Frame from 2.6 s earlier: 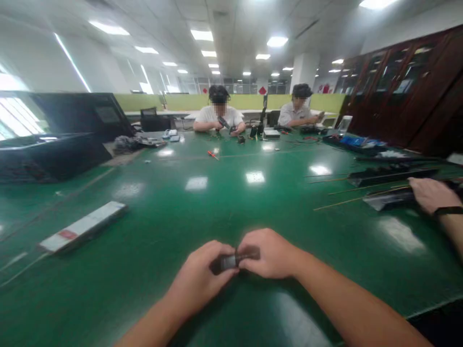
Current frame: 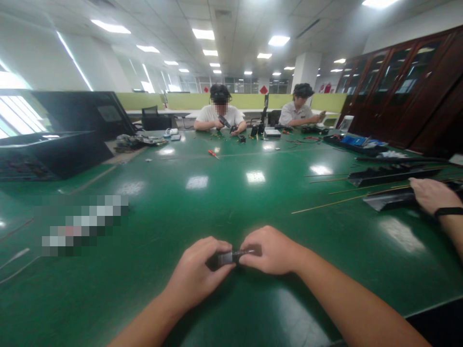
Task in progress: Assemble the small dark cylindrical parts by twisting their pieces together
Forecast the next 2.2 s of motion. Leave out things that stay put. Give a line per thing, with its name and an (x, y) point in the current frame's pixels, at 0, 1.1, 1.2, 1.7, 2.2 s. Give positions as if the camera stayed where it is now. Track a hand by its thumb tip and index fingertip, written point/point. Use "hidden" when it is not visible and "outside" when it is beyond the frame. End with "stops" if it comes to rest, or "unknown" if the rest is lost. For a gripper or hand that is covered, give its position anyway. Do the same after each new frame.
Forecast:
left hand: (230, 262)/(231, 254) (228, 260)/(228, 252) (228, 261)/(228, 251) (226, 258)/(226, 248) (225, 257)/(224, 247)
right hand: (241, 262)/(241, 259) (244, 257)/(244, 255) (245, 256)/(244, 254) (246, 254)/(246, 252) (248, 251)/(247, 249)

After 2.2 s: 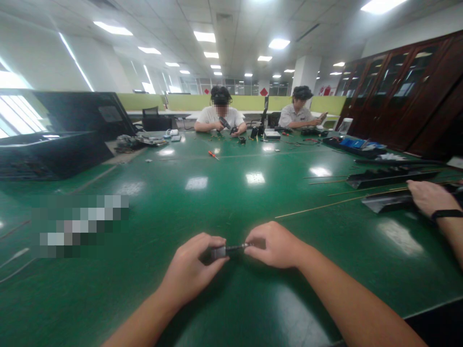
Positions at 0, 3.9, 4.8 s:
dark cylindrical part with silver band: hidden (153, 233) (228, 248)
left hand: (224, 258)/(223, 247) (163, 238)/(157, 225) (231, 254)/(235, 240)
right hand: (247, 252)/(246, 250) (243, 265)/(234, 251) (241, 259)/(238, 245)

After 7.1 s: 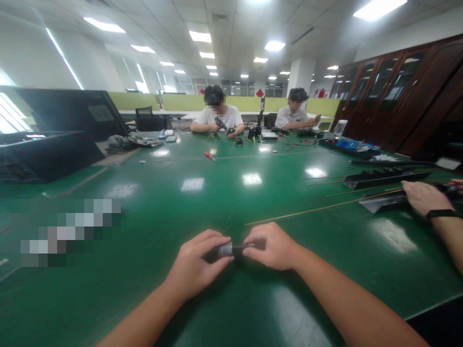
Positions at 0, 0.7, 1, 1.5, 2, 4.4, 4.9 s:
dark cylindrical part with silver band: (226, 251) (223, 249) (222, 247) (222, 247) (217, 240) hidden hidden
small dark brown piece: (256, 245) (257, 242) (258, 241) (260, 239) (262, 237) hidden hidden
left hand: (230, 256)/(232, 243) (227, 254)/(229, 240) (226, 253)/(229, 240) (225, 253)/(227, 239) (223, 245)/(221, 233) unknown
right hand: (245, 253)/(243, 252) (246, 250)/(244, 250) (247, 249)/(245, 249) (248, 248)/(247, 247) (252, 246)/(250, 245) (239, 288)/(231, 273) (240, 288)/(232, 270)

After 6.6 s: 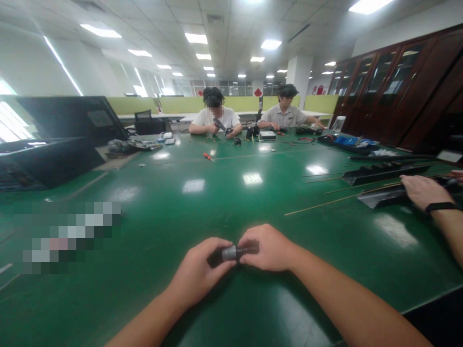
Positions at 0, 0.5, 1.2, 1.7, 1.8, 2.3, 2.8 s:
small dark brown piece: (250, 247) (251, 247) (252, 245) (253, 243) (254, 242) (255, 240) (257, 239)
left hand: (232, 260)/(232, 249) (231, 261)/(231, 249) (231, 260)/(231, 248) (229, 259)/(229, 246) (229, 258)/(228, 246) (226, 257)/(226, 244) (225, 256)/(225, 243)
right hand: (241, 262)/(238, 252) (241, 258)/(240, 254) (243, 256)/(242, 253) (245, 255)/(244, 251) (245, 255)/(244, 251) (246, 252)/(246, 249) (247, 250)/(247, 247)

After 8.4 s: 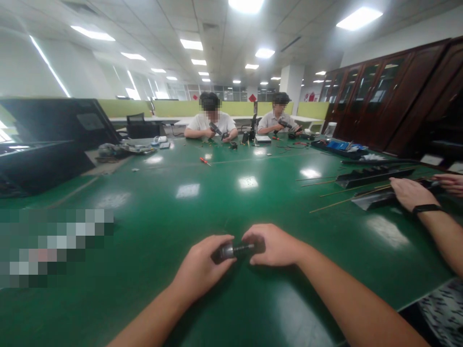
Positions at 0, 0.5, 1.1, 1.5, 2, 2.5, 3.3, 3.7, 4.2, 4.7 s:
left hand: (230, 259)/(233, 242) (235, 262)/(236, 253) (233, 263)/(234, 251) (234, 262)/(235, 251) (233, 261)/(235, 251) (231, 261)/(233, 252) (229, 260)/(232, 250) (228, 258)/(231, 249) (226, 257)/(228, 247) (225, 256)/(226, 245)
right hand: (251, 265)/(242, 244) (243, 261)/(239, 255) (244, 260)/(242, 258) (244, 259)/(242, 257) (245, 260)/(243, 258) (246, 260)/(245, 256) (249, 259)/(247, 255) (249, 257)/(248, 253) (250, 254)/(249, 250) (253, 251)/(251, 248)

